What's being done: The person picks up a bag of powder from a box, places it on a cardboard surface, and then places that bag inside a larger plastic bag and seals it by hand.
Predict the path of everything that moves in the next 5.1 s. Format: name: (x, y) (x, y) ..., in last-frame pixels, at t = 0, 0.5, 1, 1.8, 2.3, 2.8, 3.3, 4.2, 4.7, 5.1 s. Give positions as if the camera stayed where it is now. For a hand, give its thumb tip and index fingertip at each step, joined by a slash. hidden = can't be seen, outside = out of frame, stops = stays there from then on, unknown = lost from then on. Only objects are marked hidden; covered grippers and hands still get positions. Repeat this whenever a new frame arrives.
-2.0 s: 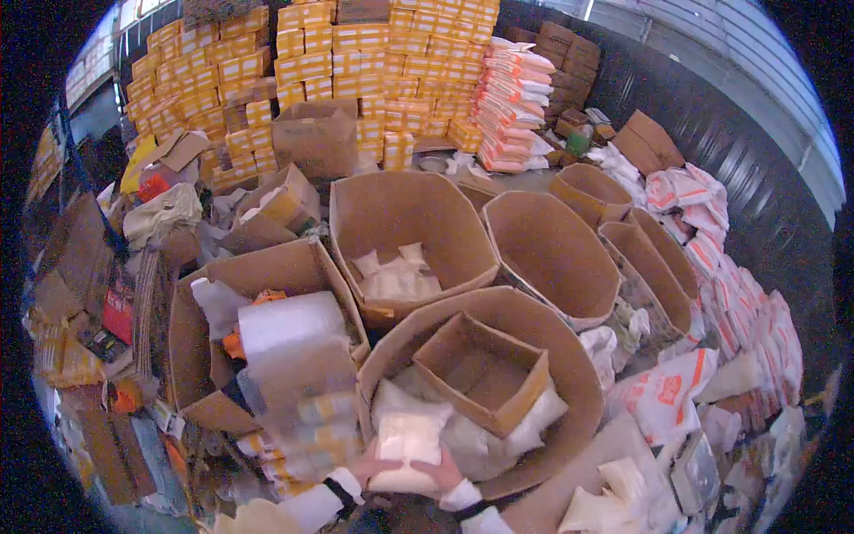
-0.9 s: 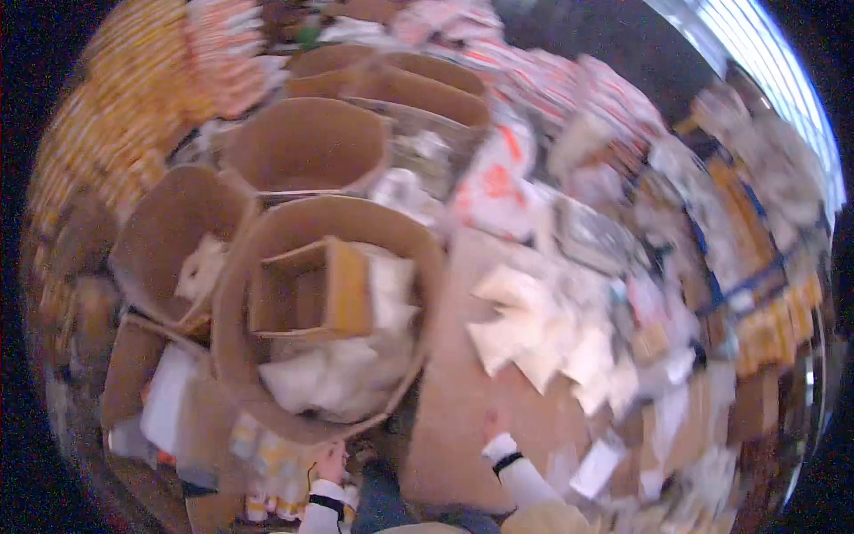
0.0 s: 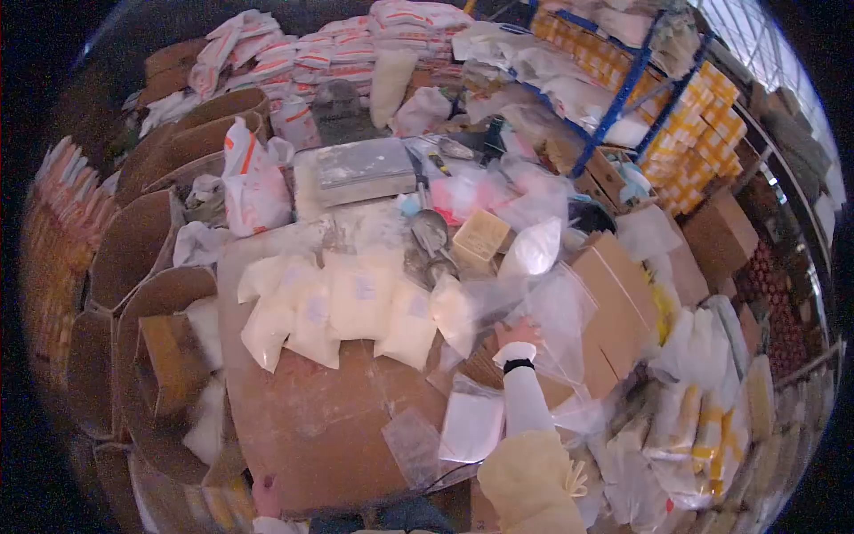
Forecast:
clear zip plastic bag: (540, 318) (415, 402) (232, 483) (217, 447) (223, 479) (226, 492) (233, 494) (244, 489) (246, 487) (244, 474)
left hand: (276, 481)/(272, 478) (286, 486)/(275, 475) (259, 481)/(250, 452) (243, 450)/(261, 444) (258, 485)/(249, 465) (263, 496)/(256, 478) (271, 500)/(264, 482) (267, 491)/(268, 480) (261, 485)/(261, 481) (241, 466)/(240, 459)
right hand: (503, 328)/(532, 320) (452, 338)/(451, 332) (248, 443)/(243, 459) (254, 468)/(255, 455) (255, 465)/(255, 462) (261, 476)/(260, 472) (271, 482)/(268, 477) (275, 478)/(279, 476) (276, 467)/(282, 468) (290, 457)/(294, 451)

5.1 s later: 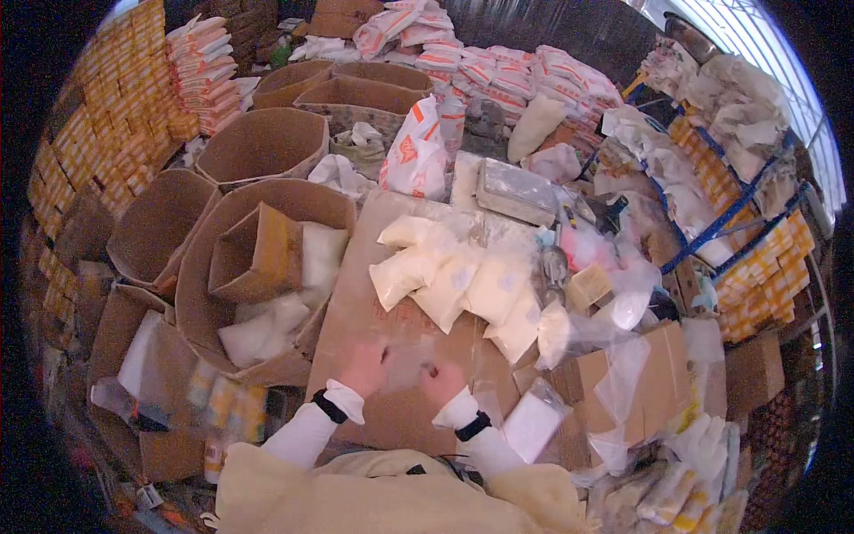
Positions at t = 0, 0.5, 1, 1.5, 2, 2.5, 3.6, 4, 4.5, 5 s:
labelled bag of cream powder: (494, 287) (494, 287) (494, 287) (492, 283) (488, 286) (519, 252) (346, 225) (335, 241) (361, 280) (389, 356)
clear zip plastic bag: (407, 363) (404, 354) (416, 393) (420, 365) (422, 355) (458, 340) (422, 362) (413, 350) (418, 357) (394, 369)
left hand: (388, 360)/(386, 354) (379, 353)/(388, 343) (392, 404)/(399, 400) (395, 372)/(413, 368) (404, 362)/(419, 352) (452, 333)/(464, 307) (393, 313)/(380, 263) (353, 274)/(365, 244) (330, 240)/(358, 220) (374, 337)/(383, 332)
right hand: (424, 373)/(427, 370) (441, 380)/(438, 362) (451, 396)/(446, 392) (508, 280)/(523, 289) (493, 292)/(497, 294) (533, 246)/(524, 247) (472, 344)/(480, 317) (502, 346)/(509, 331) (536, 316)/(519, 314) (451, 371)/(440, 366)

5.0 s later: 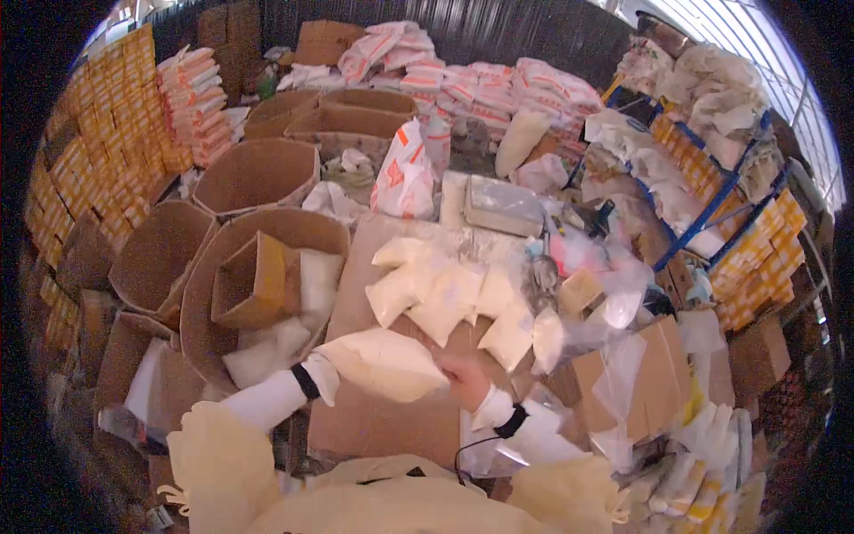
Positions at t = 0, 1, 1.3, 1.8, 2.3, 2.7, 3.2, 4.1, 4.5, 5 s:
labelled bag of cream powder: (383, 363) (417, 362) (414, 360) (415, 361) (410, 385) (418, 380) (413, 372) (414, 377) (411, 375) (404, 372)
clear zip plastic bag: (390, 376) (414, 379) (411, 378) (412, 374) (406, 395) (414, 392) (410, 385) (414, 389) (412, 388) (405, 386)
left hand: (370, 349)/(379, 344) (389, 365)/(394, 363) (398, 370)/(401, 357) (396, 368)/(397, 362) (396, 392)/(401, 388) (380, 385)/(380, 383) (387, 379)/(382, 378) (384, 396)/(390, 387) (377, 392)/(379, 385) (382, 385)/(383, 375)
right hand: (443, 376)/(433, 371) (436, 377)/(436, 370) (434, 377)/(434, 372) (446, 364)/(446, 357) (424, 397)/(423, 395) (449, 393)/(449, 395) (433, 390)/(432, 383) (432, 400)/(433, 399) (449, 401)/(446, 396) (423, 399)/(421, 390)

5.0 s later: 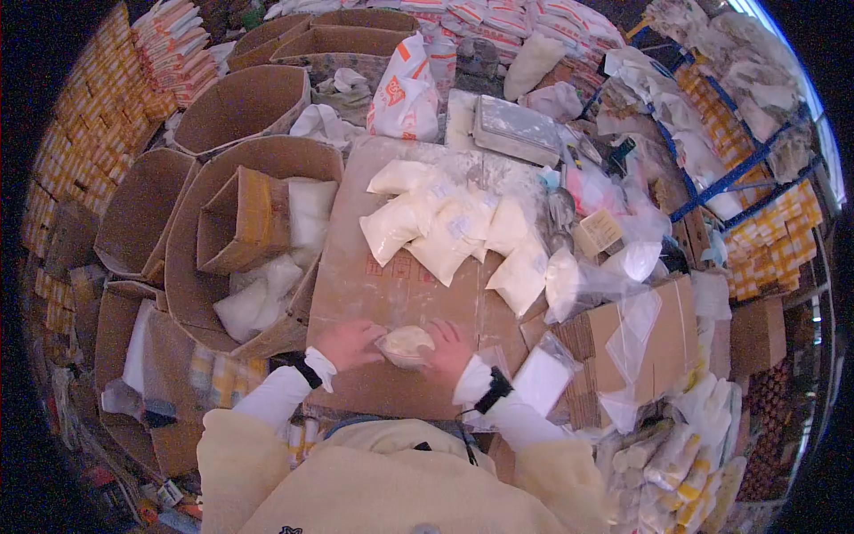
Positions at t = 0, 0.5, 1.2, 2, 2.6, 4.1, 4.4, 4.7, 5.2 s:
labelled bag of cream powder: (406, 346) (403, 347) (404, 349) (409, 347) (419, 349) (427, 351) (422, 348) stops
clear zip plastic bag: (406, 346) (402, 347) (402, 349) (409, 347) (419, 349) (430, 350) (425, 348) stops
left hand: (379, 348)/(380, 334) (378, 346)/(376, 340) (375, 348)/(376, 345) (392, 351)/(396, 345) (410, 351)/(414, 344) (439, 352)/(445, 338) (430, 353)/(439, 334) (438, 353)/(446, 342) (443, 355)/(448, 346)
right hand: (426, 360)/(424, 349) (404, 354)/(407, 345) (410, 355)/(410, 349) (413, 351)/(413, 346) (427, 351)/(430, 348) (460, 349)/(462, 346) (459, 352)/(460, 348) (457, 350)/(458, 347) (456, 351)/(450, 338)

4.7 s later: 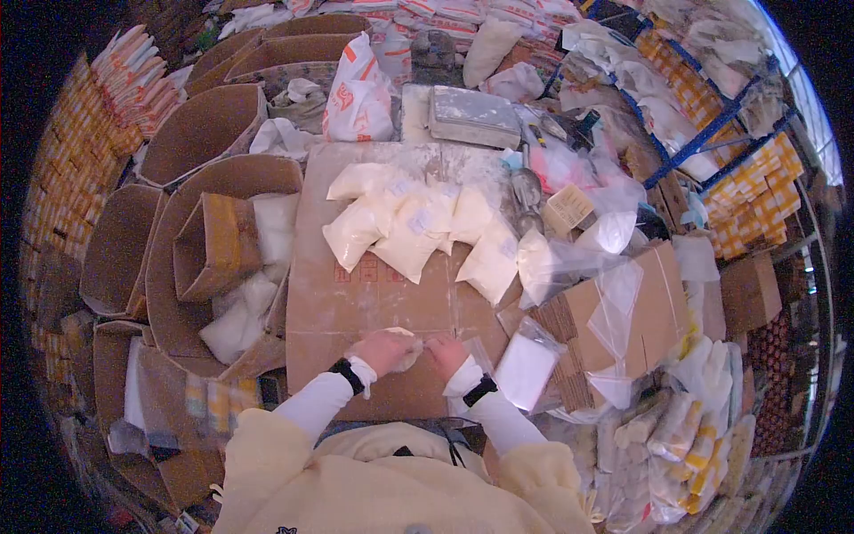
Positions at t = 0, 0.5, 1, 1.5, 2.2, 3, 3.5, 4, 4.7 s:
labelled bag of cream powder: (403, 347) (397, 348) (396, 349) (384, 359) (407, 392) (218, 340) (144, 271) (144, 271) hidden
clear zip plastic bag: (406, 347) (399, 348) (396, 349) (384, 359) (402, 388) (215, 338) (143, 270) (143, 270) hidden
left hand: (408, 354)/(415, 342) (413, 355)/(418, 346) (379, 357)/(382, 352) (351, 353)/(342, 344) (365, 380)/(367, 374) (142, 341)/(141, 335) (116, 303)/(115, 304) (195, 366)/(205, 372) (256, 376)/(253, 367)
right hand: (428, 349)/(428, 345) (427, 350)/(418, 338) (429, 355)/(427, 349) (436, 345)/(430, 326) (385, 390)/(378, 381) (140, 330)/(147, 329) (121, 277)/(122, 276) (263, 305)/(267, 309) (536, 294)/(550, 289)

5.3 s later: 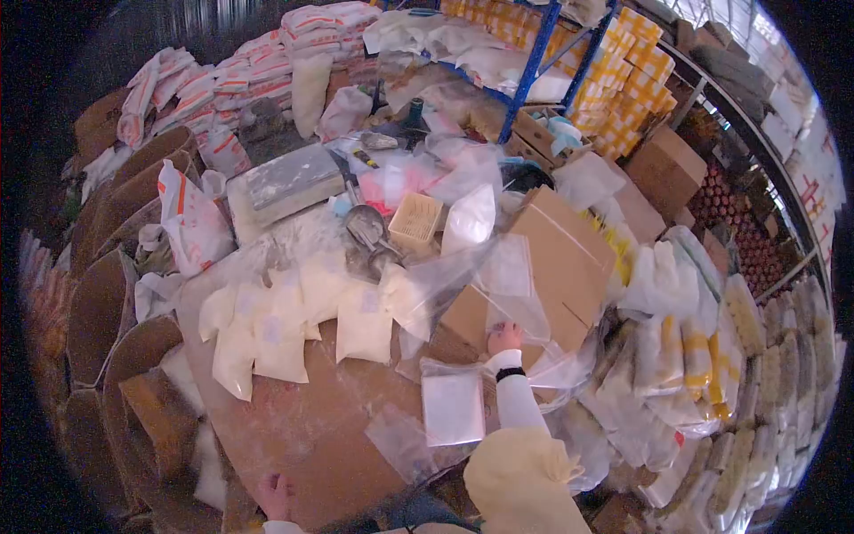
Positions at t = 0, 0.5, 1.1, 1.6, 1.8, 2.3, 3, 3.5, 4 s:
clear zip plastic bag: (515, 304) (507, 330) (418, 419) (318, 473) (323, 484) (326, 487) (324, 476) (293, 480) (292, 472)
left hand: (282, 477)/(280, 475) (302, 484)/(300, 484) (340, 480)/(333, 470) (345, 492)/(330, 474) (327, 494)/(320, 479) (324, 491)/(322, 483) (317, 480)/(318, 477) (290, 464)/(281, 454) (292, 492)/(297, 475)
right hand: (492, 333)/(500, 327) (488, 354)/(501, 341) (389, 414)/(388, 411) (337, 473)/(333, 471) (331, 476)/(329, 474) (332, 477)/(329, 475) (328, 473)/(333, 475) (323, 466)/(324, 458) (345, 448)/(335, 440)

